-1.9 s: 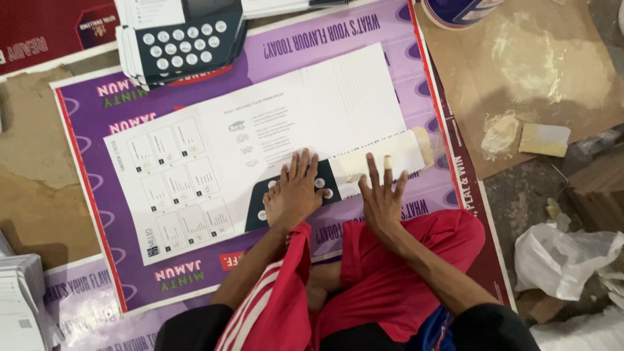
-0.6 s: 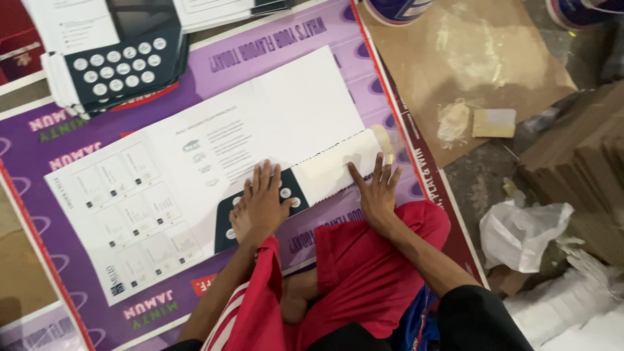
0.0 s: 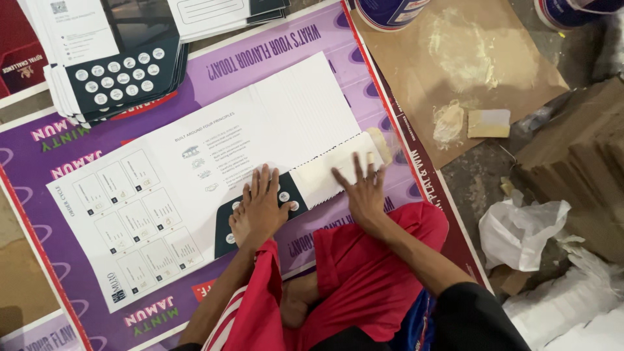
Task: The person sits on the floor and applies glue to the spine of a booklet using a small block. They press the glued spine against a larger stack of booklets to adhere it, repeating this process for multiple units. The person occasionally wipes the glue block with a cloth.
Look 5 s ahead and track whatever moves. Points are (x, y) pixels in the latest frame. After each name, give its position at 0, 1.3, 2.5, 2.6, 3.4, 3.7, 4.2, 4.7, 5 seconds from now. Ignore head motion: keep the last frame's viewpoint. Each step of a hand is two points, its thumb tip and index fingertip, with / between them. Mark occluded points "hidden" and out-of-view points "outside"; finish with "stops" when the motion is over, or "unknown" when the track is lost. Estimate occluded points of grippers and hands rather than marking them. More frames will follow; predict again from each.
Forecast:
right hand: (368, 188)/(338, 166) (338, 209)/(309, 187) (394, 172)/(381, 146) (379, 178)/(361, 154) (447, 153)/(447, 132) (405, 183)/(395, 163) (370, 205)/(345, 178) (360, 212)/(338, 183) (369, 207)/(350, 180)

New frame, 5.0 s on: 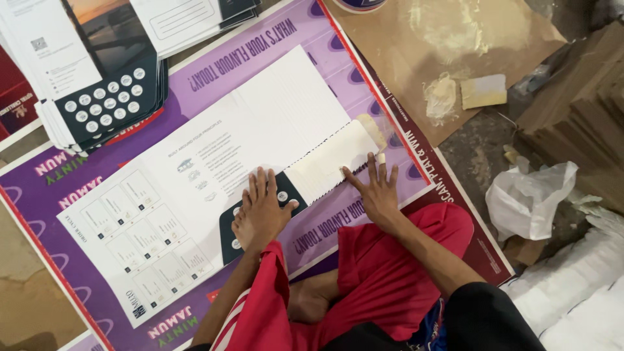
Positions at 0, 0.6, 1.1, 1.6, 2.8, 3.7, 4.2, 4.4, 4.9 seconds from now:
right hand: (368, 191)/(344, 167) (370, 194)/(344, 169) (392, 172)/(368, 147) (388, 169)/(368, 140) (391, 174)/(377, 150) (430, 130)/(436, 106) (438, 122)/(433, 102) (412, 139)/(403, 129) (343, 210)/(309, 189)

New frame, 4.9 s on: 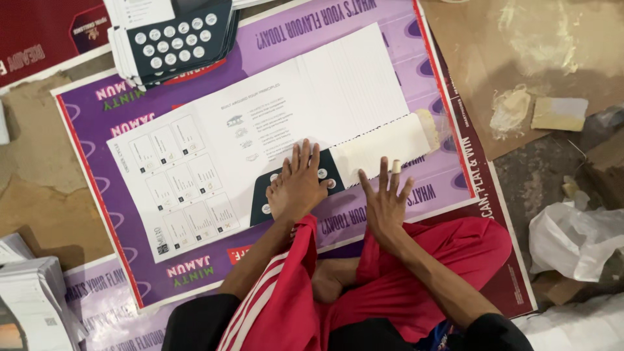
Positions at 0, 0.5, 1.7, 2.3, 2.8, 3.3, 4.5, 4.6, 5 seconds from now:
right hand: (383, 199)/(355, 170) (380, 204)/(353, 173) (395, 198)/(372, 166) (397, 200)/(376, 170) (406, 195)/(388, 162) (372, 192)/(344, 166) (413, 167)/(399, 136) (400, 181)/(380, 152) (378, 208)/(353, 179)

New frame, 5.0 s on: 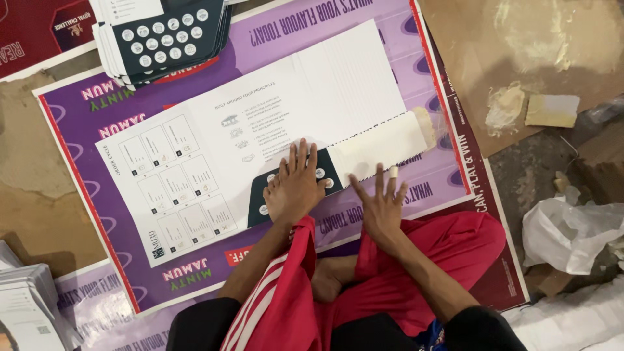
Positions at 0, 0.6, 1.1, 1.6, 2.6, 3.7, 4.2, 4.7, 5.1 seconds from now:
fanned stack of white printed folder sheets with dark flaps: (260, 142) (260, 142) (260, 142) (260, 142) (260, 142) (260, 142) (260, 142) (276, 140) (281, 132)
left hand: (330, 181)/(312, 144) (328, 181)/(310, 146) (330, 185)/(312, 148) (328, 185)/(310, 150) (320, 186)/(310, 149) (316, 182)/(311, 149) (312, 168)/(306, 140) (285, 88)/(263, 67) (266, 91)/(256, 75)
right hand: (374, 205)/(349, 177) (389, 197)/(368, 169) (391, 195)/(355, 171) (438, 153)/(410, 131) (375, 169)/(342, 146) (357, 190)/(333, 168) (366, 208)/(366, 181) (402, 203)/(449, 191) (385, 197)/(432, 185)

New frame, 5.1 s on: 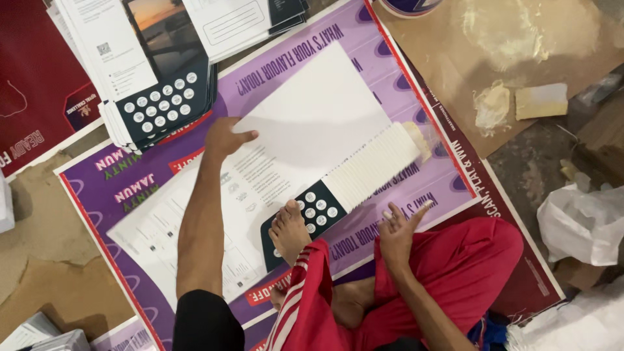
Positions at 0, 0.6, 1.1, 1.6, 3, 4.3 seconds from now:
fanned stack of white printed folder sheets with dark flaps: (270, 177) (264, 183) (254, 204) (248, 203) (253, 211) (247, 204)
left hand: (256, 136)/(246, 122) (230, 147)/(224, 146) (247, 204)/(226, 195) (244, 216)/(228, 210) (239, 223)/(226, 216) (239, 222)/(226, 215)
right hand: (384, 225)/(430, 206) (331, 208)/(379, 191) (322, 218)/(369, 195) (316, 216)/(363, 191) (348, 198)/(392, 178) (401, 198)/(402, 168)

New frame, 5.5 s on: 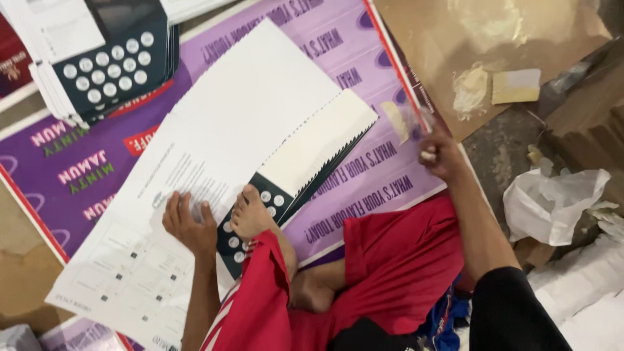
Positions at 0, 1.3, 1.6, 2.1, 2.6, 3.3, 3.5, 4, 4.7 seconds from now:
right hand: (422, 135)/(420, 119) (310, 221)/(306, 207) (312, 216)/(310, 203) (318, 206)/(315, 186) (326, 192)/(339, 169) (470, 256)/(534, 259) (435, 304)/(488, 302) (445, 295)/(494, 288) (403, 227)/(406, 207)

